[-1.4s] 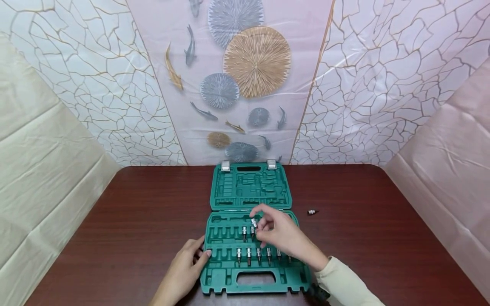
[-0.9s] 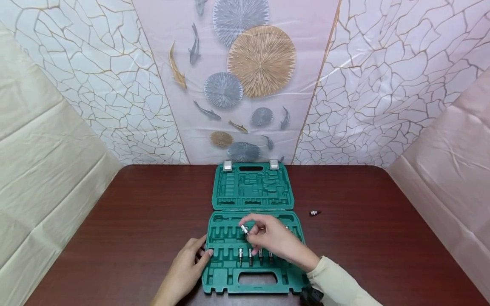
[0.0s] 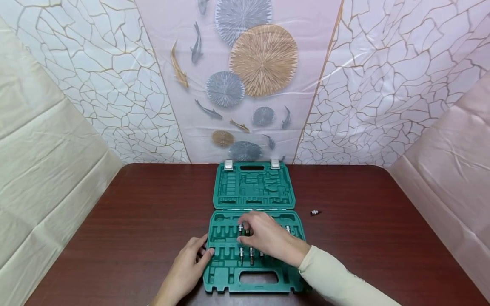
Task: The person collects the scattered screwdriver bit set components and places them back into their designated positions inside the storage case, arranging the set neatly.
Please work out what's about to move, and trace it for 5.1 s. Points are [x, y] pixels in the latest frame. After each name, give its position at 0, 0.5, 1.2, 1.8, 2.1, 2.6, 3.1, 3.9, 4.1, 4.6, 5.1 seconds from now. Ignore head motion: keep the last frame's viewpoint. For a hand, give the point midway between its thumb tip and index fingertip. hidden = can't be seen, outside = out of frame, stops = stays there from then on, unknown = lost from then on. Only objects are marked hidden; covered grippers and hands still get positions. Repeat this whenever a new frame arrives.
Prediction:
chrome socket with black bit: [316, 212] [316, 212] [316, 212] [316, 212] [316, 212] [317, 212] [316, 213] [309, 220] [307, 222] [306, 225] [307, 216]
right hand: [241, 231] [240, 232] [242, 236] [259, 223] [276, 214] [310, 206] [317, 214] [310, 222] [308, 224] [309, 229] [310, 218]

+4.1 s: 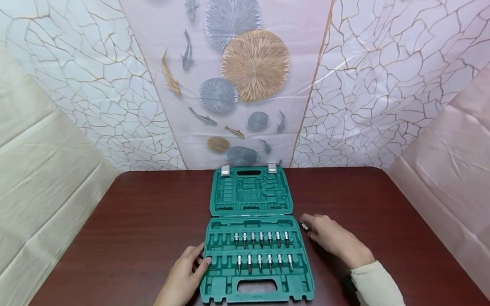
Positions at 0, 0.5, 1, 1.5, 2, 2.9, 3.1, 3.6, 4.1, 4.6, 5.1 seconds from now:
chrome socket with black bit: [305, 226] [304, 229] [305, 221] [289, 219] [254, 226] [234, 226] [231, 228] [229, 235] [225, 237] [226, 238] [235, 243]
right hand: [306, 229] [307, 233] [308, 223] [292, 220] [260, 227] [240, 229] [237, 231] [233, 238] [231, 241] [231, 244] [245, 229]

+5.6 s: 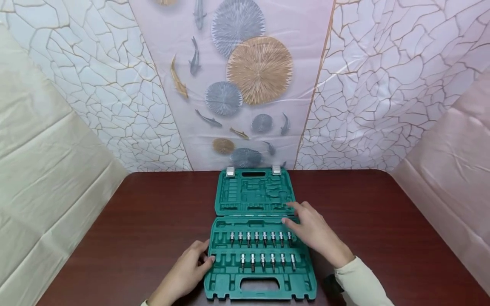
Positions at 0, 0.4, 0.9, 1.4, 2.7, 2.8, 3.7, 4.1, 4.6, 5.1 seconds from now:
left hand: [220, 246] [224, 243] [227, 243] [231, 194] [242, 169] [241, 169] [237, 151] [238, 142] [234, 147] [234, 158]
right hand: [287, 211] [300, 210] [303, 208] [301, 187] [293, 171] [293, 171] [291, 155] [299, 145] [295, 151] [297, 154]

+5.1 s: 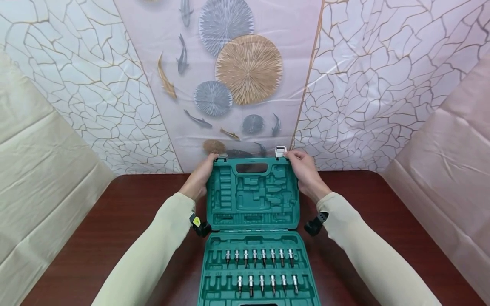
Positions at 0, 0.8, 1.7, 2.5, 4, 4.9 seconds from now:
green plastic tool case: [255, 235] [256, 240] [254, 232] [254, 215] [254, 208] [254, 218]
left hand: [225, 159] [219, 172] [217, 168] [216, 156] [218, 163] [214, 188]
right hand: [288, 155] [293, 163] [291, 167] [301, 148] [307, 158] [304, 186]

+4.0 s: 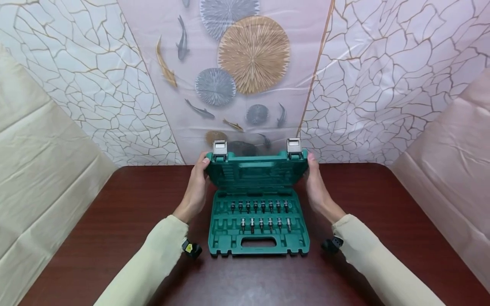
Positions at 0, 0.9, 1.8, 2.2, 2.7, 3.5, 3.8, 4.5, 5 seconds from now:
green plastic tool case: [258, 203] [258, 213] stops
left hand: [220, 156] [217, 182] [218, 209] [219, 213] [219, 215] [222, 227] [224, 232] [233, 231] [234, 231]
right hand: [314, 151] [311, 180] [312, 204] [312, 212] [310, 218] [308, 235] [308, 239] [293, 232] [293, 235]

